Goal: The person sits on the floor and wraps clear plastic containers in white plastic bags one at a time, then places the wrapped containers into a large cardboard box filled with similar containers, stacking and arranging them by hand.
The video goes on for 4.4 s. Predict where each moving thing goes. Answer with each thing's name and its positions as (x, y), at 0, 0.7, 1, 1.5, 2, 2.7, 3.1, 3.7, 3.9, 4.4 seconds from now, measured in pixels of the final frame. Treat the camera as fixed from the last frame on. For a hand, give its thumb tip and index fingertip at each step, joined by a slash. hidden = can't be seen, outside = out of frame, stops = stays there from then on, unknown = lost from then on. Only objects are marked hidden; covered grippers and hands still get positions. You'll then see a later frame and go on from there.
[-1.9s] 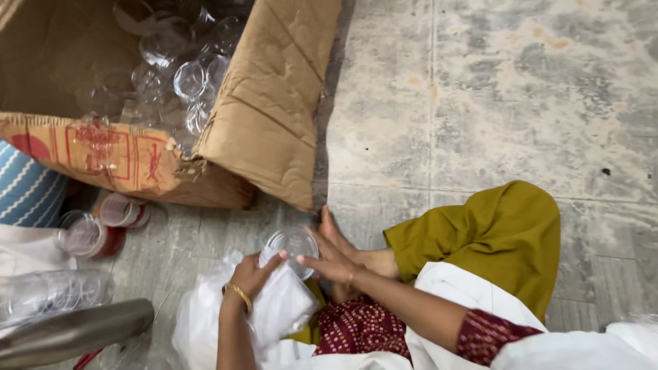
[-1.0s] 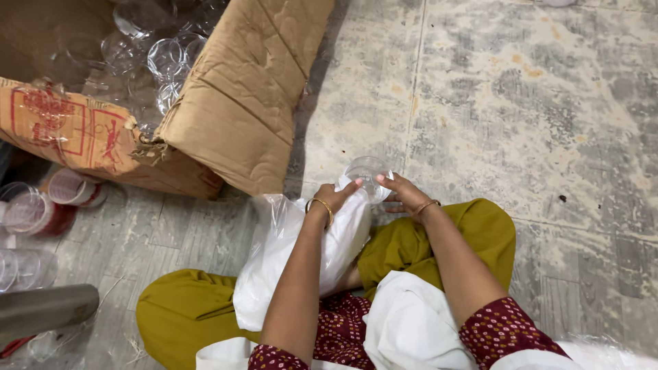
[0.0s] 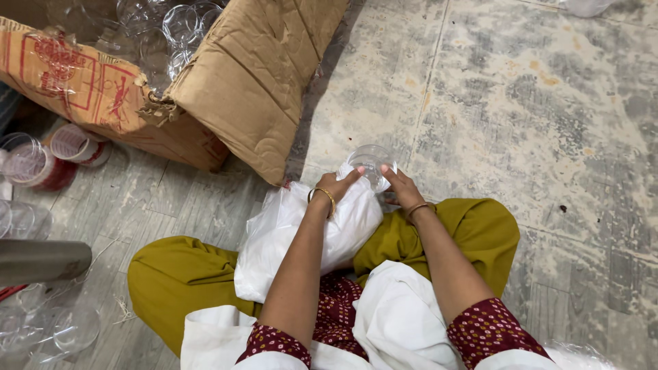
bundle of white plastic bags: (306, 234) (306, 221) (307, 223) (311, 223) (323, 216) (299, 223) (298, 216) (300, 228) stops
clear plastic container: (371, 166) (367, 164) (367, 164) (367, 164) (367, 164) (367, 164) (363, 160) (412, 110) (425, 138) (400, 173)
clear plastic container: (371, 174) (360, 162) stops
thin white plastic bag: hidden hidden hidden hidden (374, 197) (353, 187) (355, 175) (414, 121) (442, 144) (412, 172)
left hand: (362, 170)/(349, 183) (324, 152)/(327, 157) (315, 153)/(330, 155) (329, 170)/(332, 167) (333, 172)/(335, 179) (341, 150)/(334, 150) (343, 142)/(337, 150) (338, 183)/(338, 187) (338, 189)/(340, 191) (336, 188)/(339, 190)
right hand: (385, 169)/(382, 168) (394, 167)/(410, 148) (350, 191)/(349, 182) (364, 180)/(356, 174) (417, 181)/(410, 193) (381, 156)/(381, 159) (386, 141)/(382, 144) (454, 128)/(431, 116) (431, 152)/(435, 162) (397, 208)/(387, 196)

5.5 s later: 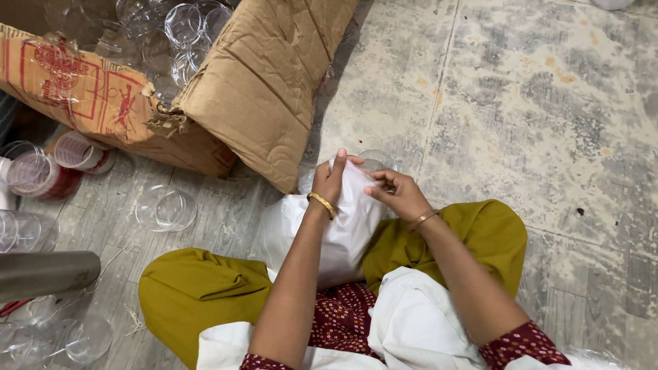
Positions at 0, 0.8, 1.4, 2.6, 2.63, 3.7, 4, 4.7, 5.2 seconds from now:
bundle of white plastic bags: (329, 224) (336, 222) (317, 207) (306, 221) (306, 221) (179, 235) (192, 241) (285, 267) (317, 230)
clear plastic container: (375, 166) (375, 166) hidden (379, 217) (377, 220) (550, 2) hidden hidden hidden
clear plastic container: (164, 209) (164, 209) (164, 209) (164, 209) (164, 209) hidden hidden (324, 206) (397, 164)
thin white plastic bag: hidden (361, 198) (375, 178) (368, 236) (366, 237) (550, 2) hidden hidden hidden
left hand: (343, 151)/(360, 164) (356, 172)/(355, 173) (358, 156)/(347, 156) (363, 177)/(360, 176) (362, 178)/(358, 177) (170, 191)/(127, 173) (211, 213)/(187, 198) (316, 221)/(304, 188) (341, 191)/(331, 183)
right hand: (370, 190)/(369, 180) (382, 176)/(378, 173) (412, 142)/(409, 143) (375, 183)/(360, 196) (375, 183)/(364, 193) (494, 131)/(498, 120) (440, 190)/(440, 180) (399, 203)/(385, 176) (408, 166)/(416, 161)

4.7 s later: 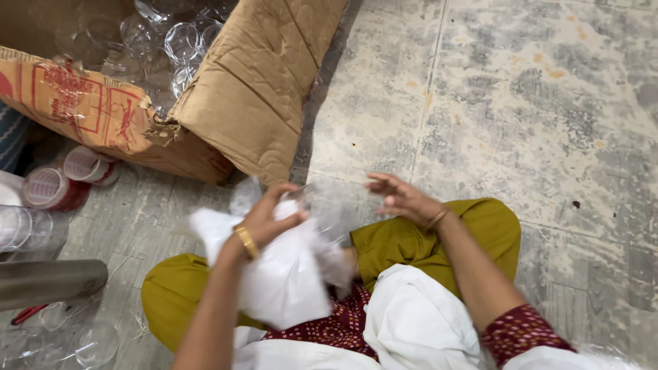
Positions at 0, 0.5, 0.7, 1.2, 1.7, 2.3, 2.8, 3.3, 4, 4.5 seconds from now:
bundle of white plastic bags: (278, 265) (310, 231) (212, 276) (332, 211) (338, 210) (350, 211) (315, 219) (313, 217) (326, 211) (313, 213)
clear plastic container: (314, 206) (387, 163) (388, 162) (379, 152) (379, 152) (379, 152) (379, 152) (379, 152) (371, 138) (376, 182)
thin white plastic bag: hidden hidden hidden hidden hidden (379, 191) (378, 199) (373, 193) (364, 139) (378, 180)
left hand: (306, 219)/(294, 189) (332, 192)/(323, 184) (271, 254)/(260, 248) (353, 155)/(364, 166) (364, 160)/(360, 163) (345, 156)/(351, 167) (352, 167)/(349, 150) (356, 154)/(350, 158) (333, 157)/(332, 153) (306, 156)/(317, 155)
right hand: (386, 200)/(373, 175) (397, 166)/(406, 160) (398, 165)/(405, 159) (400, 174)/(394, 168) (387, 177)/(383, 175) (419, 169)/(415, 176) (407, 155)/(406, 151) (394, 151)/(394, 151) (406, 129)/(391, 138) (371, 206)/(361, 184)

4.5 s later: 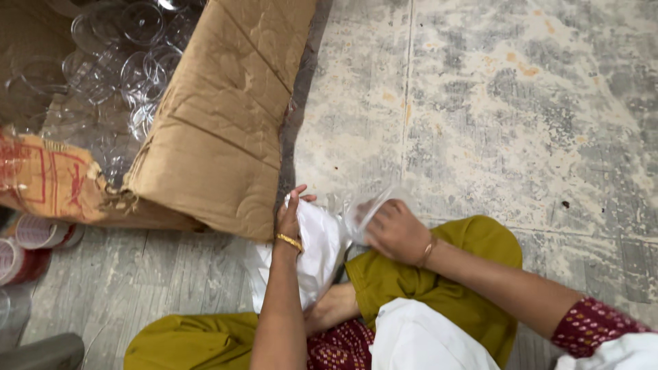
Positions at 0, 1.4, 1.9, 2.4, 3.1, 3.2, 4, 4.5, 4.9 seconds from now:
bundle of white plastic bags: (308, 252) (308, 281) (303, 290) (315, 301) (296, 269) (291, 269) (429, 202) (446, 188) (480, 189)
printed packet of milk bags: hidden (577, 273) (357, 197) (352, 211) (352, 211) (352, 211) (343, 197) (345, 199) (344, 214)
left hand: (293, 192)/(305, 187) (250, 198)/(278, 192) (240, 209)/(265, 193) (322, 271)/(309, 208) (270, 222)/(265, 203) (248, 222)/(253, 209) (301, 228)/(313, 225) (324, 211)/(321, 196) (341, 204)/(327, 185)
right hand: (370, 242)/(357, 221) (620, 235)/(634, 230) (323, 228)/(315, 179) (328, 266)/(331, 247) (296, 315)/(289, 277) (298, 315)/(290, 290) (426, 245)/(420, 235) (428, 231)/(425, 214) (450, 233)/(451, 214)

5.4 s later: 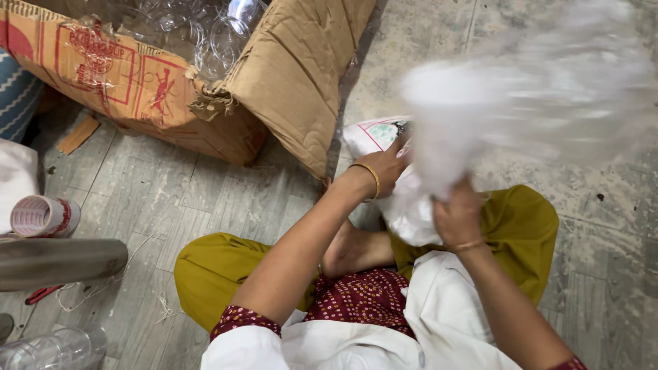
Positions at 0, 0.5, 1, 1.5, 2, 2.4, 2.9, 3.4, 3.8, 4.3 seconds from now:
bundle of white plastic bags: (452, 139) (427, 162) (428, 176) hidden hidden hidden hidden hidden hidden hidden
printed packet of milk bags: (391, 164) (373, 155) (365, 175) (428, 205) (426, 222) (439, 227) (514, 247) (600, 309) stops
crumpled clear plastic bag: (576, 72) (482, 88) (563, 114) (563, 114) hidden hidden hidden hidden hidden hidden
left hand: (383, 179)/(412, 153) (387, 179)/(392, 176) (394, 196)/(394, 192) (470, 297)/(519, 272) (451, 281)/(485, 246) (484, 288)/(518, 267) (538, 285)/(591, 288) outside outside (577, 320)/(559, 304)
right hand: (437, 195)/(449, 169) (440, 210)/(452, 170) (445, 220)/(438, 180) (442, 226)/(437, 200) (464, 253)/(461, 223) (440, 238)/(442, 208) (567, 348)/outside outside outside outside

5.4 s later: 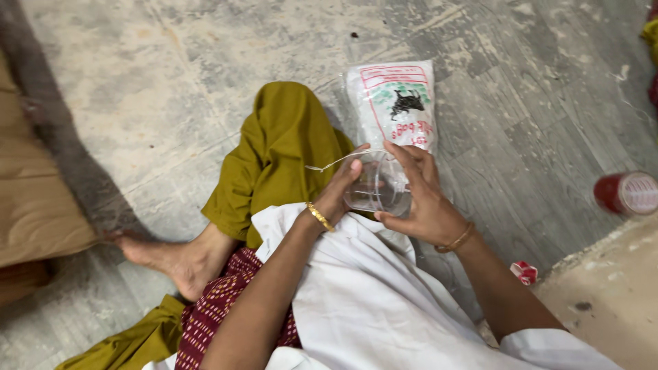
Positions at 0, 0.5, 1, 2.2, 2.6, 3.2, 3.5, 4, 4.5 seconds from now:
clear plastic container: (370, 182) (323, 220) outside hidden hidden hidden hidden hidden hidden
clear plastic container: (391, 185) (352, 201) outside hidden hidden hidden hidden hidden hidden
clear plastic container: hidden hidden hidden (447, 268) (414, 239) (391, 169) (383, 181) (383, 183) (344, 154)
clear plastic container: hidden hidden hidden hidden hidden (481, 274) (468, 276) (387, 188) (356, 154)
left hand: (354, 163)/(367, 148) (378, 151)/(354, 124) outside unknown
right hand: (378, 219)/(389, 144) (384, 205)/(384, 128) (305, 217)/(275, 182) (455, 295)/(454, 250) (414, 266)/(421, 221) (441, 208)/(439, 183) (472, 267)/(467, 262) (417, 189)/(412, 165) (448, 302)/(443, 290)

